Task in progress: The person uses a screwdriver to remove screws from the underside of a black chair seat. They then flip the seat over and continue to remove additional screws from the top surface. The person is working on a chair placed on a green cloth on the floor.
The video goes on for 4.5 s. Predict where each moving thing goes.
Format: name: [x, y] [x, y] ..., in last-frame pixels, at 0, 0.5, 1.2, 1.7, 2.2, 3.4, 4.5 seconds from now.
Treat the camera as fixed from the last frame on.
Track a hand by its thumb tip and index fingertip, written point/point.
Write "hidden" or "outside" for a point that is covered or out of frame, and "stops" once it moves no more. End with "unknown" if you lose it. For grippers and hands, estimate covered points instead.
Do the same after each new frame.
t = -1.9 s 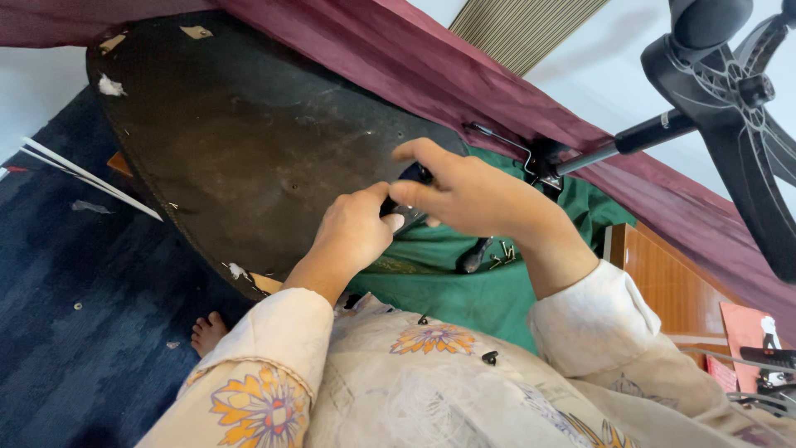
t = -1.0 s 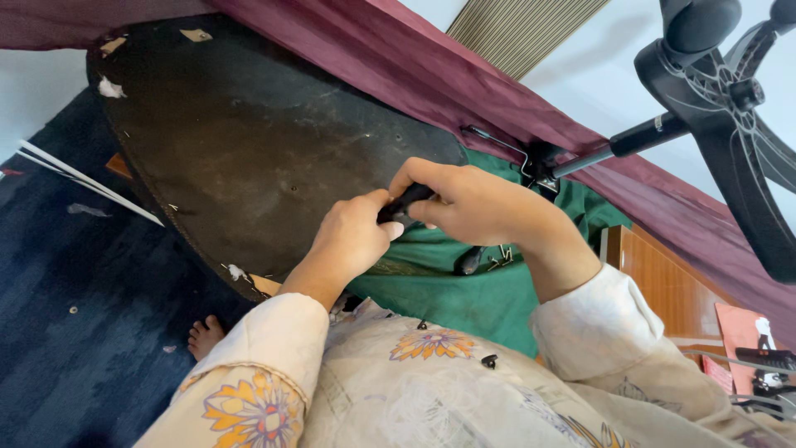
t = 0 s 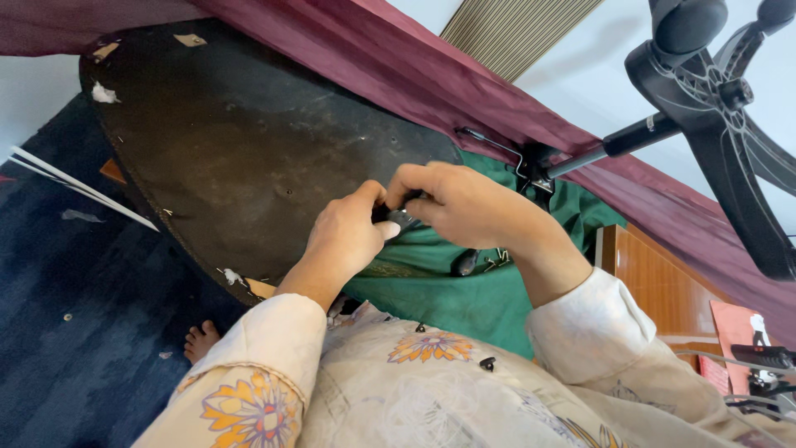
left hand: [393, 228]/[381, 203] [398, 227]/[390, 200] [367, 312]/[365, 308] [393, 337]/[394, 334] [402, 337]/[402, 334] [412, 334]/[410, 332] [419, 319]/[416, 317]
right hand: [402, 209]/[391, 198] [406, 201]/[397, 186] [403, 195]/[408, 167] [409, 199]/[401, 186] [390, 202]/[381, 164] [383, 188]/[375, 155] [391, 188]/[381, 148]

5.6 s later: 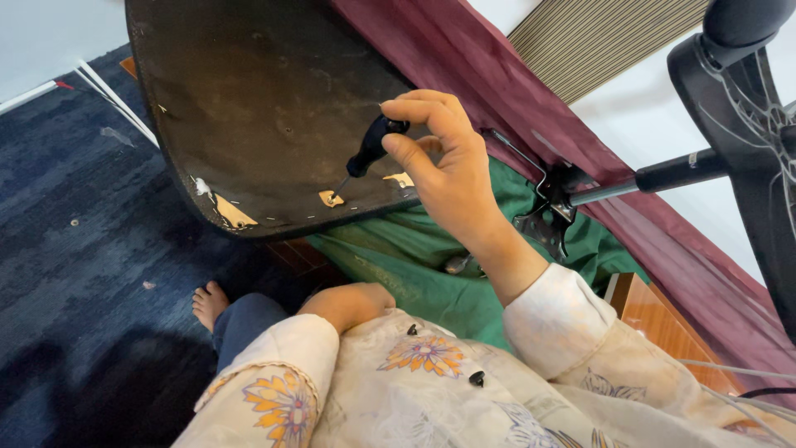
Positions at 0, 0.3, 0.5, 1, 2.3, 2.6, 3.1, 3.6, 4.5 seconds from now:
black-handled screwdriver: [366, 154] [364, 154] [365, 154] [366, 150] [365, 149] [365, 144] [365, 146] [365, 132] [358, 143]
left hand: [384, 320]/[384, 319] [382, 326]/[382, 323] [381, 324]/[382, 320] [378, 329]/[379, 325] [360, 252]/[349, 241] [357, 176]/[350, 148] [359, 178]/[353, 159] [369, 166]/[356, 153] [363, 174]/[359, 146]
right hand: [389, 142]/[387, 110] [386, 143]/[385, 110] [386, 144]/[385, 110] [386, 137]/[387, 102] [393, 127]/[390, 93] [391, 126]/[382, 99] [369, 129]/[379, 92] [366, 106]/[375, 82] [359, 128]/[361, 115]

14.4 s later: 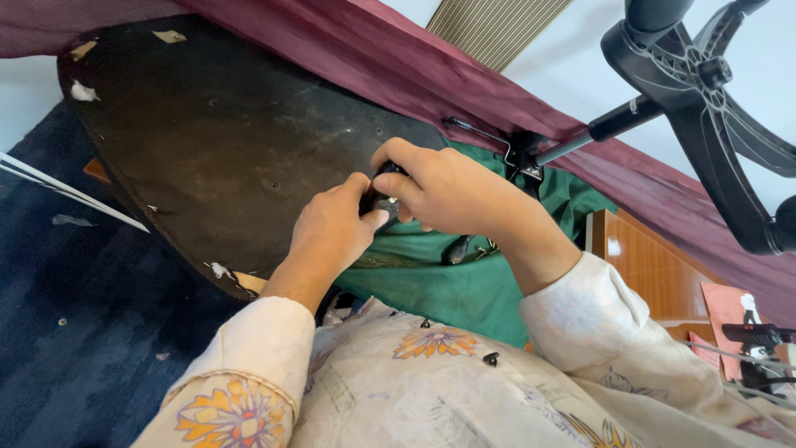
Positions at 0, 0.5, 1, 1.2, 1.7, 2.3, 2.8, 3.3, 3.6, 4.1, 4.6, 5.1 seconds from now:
black-handled screwdriver: [376, 189] [376, 190] [368, 200] [370, 196] [374, 193] [369, 193] [357, 182] [360, 189] [367, 196] [368, 196] [370, 212] [378, 208]
left hand: [382, 217]/[366, 194] [381, 220]/[369, 197] [378, 222]/[360, 199] [379, 219]/[366, 190] [379, 219]/[372, 190] [376, 221]/[368, 196] [368, 216]/[345, 188] [368, 222]/[349, 192] [368, 229]/[355, 203] [375, 227]/[362, 203] [378, 232]/[372, 203] [367, 231]/[362, 220]
right hand: [383, 183]/[380, 174] [381, 182]/[380, 173] [378, 189]/[369, 180] [380, 188]/[371, 176] [376, 187]/[376, 179] [378, 192]/[368, 182] [372, 174]/[372, 167] [368, 180]/[360, 159] [371, 186]/[366, 171] [374, 201]/[361, 180] [375, 212]/[367, 201] [386, 207]/[380, 197]

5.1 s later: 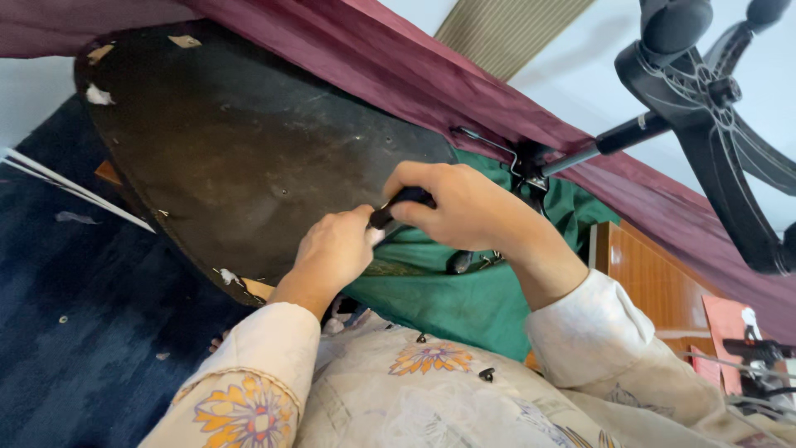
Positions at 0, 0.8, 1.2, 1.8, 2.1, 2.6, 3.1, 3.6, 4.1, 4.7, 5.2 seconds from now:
black-handled screwdriver: [387, 212] [409, 189] [411, 187] [396, 185] [375, 174] [371, 186] [379, 183] [375, 191] stops
left hand: [375, 233]/[370, 222] [367, 252]/[376, 218] [368, 250]/[375, 216] [389, 216]/[380, 197] [382, 208]/[366, 188] [381, 210]/[362, 198] [379, 212]/[359, 193] [380, 213]/[359, 191] [378, 210]/[359, 191] [384, 216]/[352, 197] [386, 217]/[353, 198]
right hand: [395, 211]/[390, 201] [417, 194]/[420, 162] [413, 198]/[424, 155] [392, 186]/[413, 155] [385, 191]/[384, 145] [381, 188]/[378, 156] [393, 172]/[389, 144] [390, 180]/[385, 153] [390, 185]/[381, 158] [387, 188]/[384, 161] [392, 185]/[386, 152]

